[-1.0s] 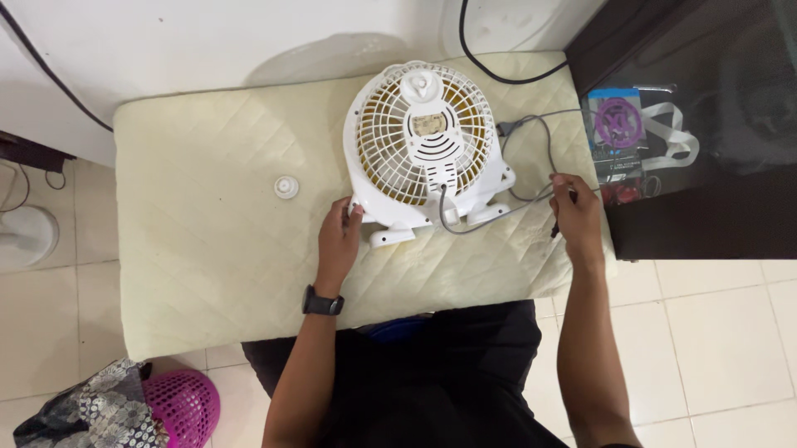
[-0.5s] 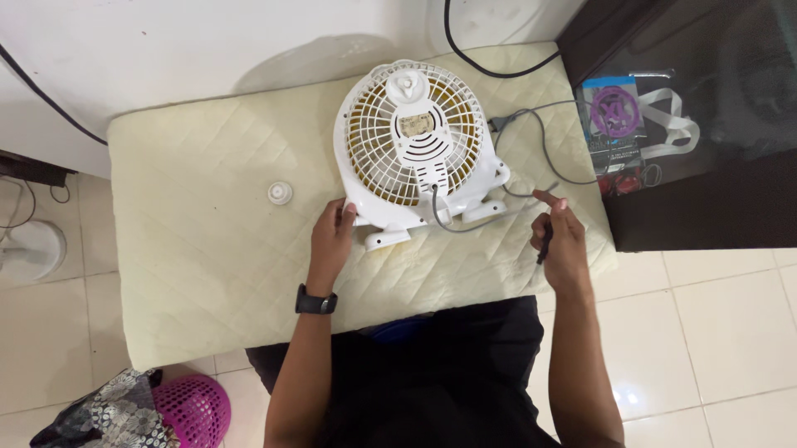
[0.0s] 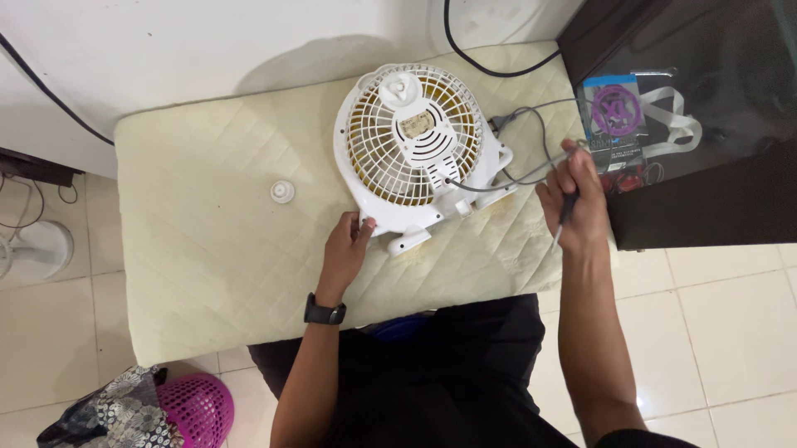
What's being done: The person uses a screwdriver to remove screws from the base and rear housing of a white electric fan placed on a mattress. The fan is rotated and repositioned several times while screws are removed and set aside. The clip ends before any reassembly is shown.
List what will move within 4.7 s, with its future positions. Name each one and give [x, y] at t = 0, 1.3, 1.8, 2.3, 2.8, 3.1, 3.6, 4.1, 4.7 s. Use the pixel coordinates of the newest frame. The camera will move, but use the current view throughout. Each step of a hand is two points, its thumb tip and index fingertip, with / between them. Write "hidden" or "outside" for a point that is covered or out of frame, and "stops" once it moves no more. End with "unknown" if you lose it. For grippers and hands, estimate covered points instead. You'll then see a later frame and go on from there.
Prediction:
black-handled screwdriver: [564, 218] [534, 237] [508, 230] [463, 229] [460, 228] stops
gray power cord: [548, 164] [549, 135] stops
left hand: [372, 222]/[366, 221] [384, 233]/[381, 235] [437, 231]/[441, 230] [437, 238]/[446, 233] stops
right hand: [580, 156]/[566, 144] [557, 199]/[540, 199] [519, 230]/[520, 217] [465, 236]/[466, 215] [461, 238]/[462, 208] [460, 235]/[463, 203] [459, 230]/[454, 216] [456, 234]/[448, 224] [464, 230]/[454, 216]

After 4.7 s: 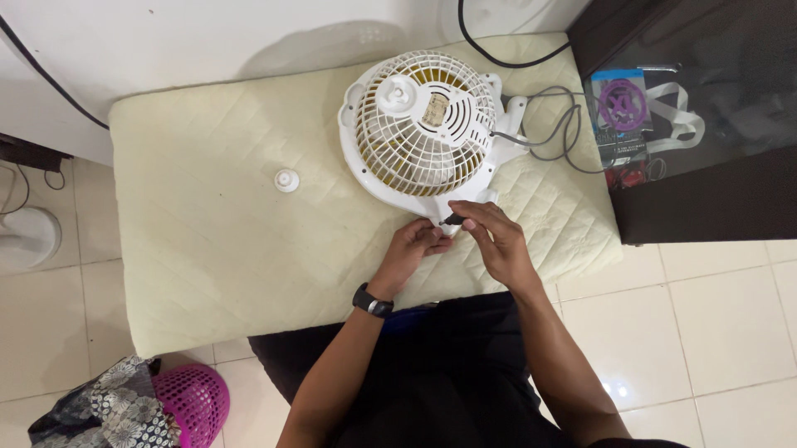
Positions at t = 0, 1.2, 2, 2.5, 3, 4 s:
black-handled screwdriver: [456, 219] [490, 204] [513, 172] [512, 162] [506, 164] [515, 210]
right hand: [466, 222]/[456, 208] [502, 210]/[504, 193] [535, 178]/[532, 157] [532, 162]/[534, 144] [512, 162]/[519, 151] [524, 209]/[530, 193]

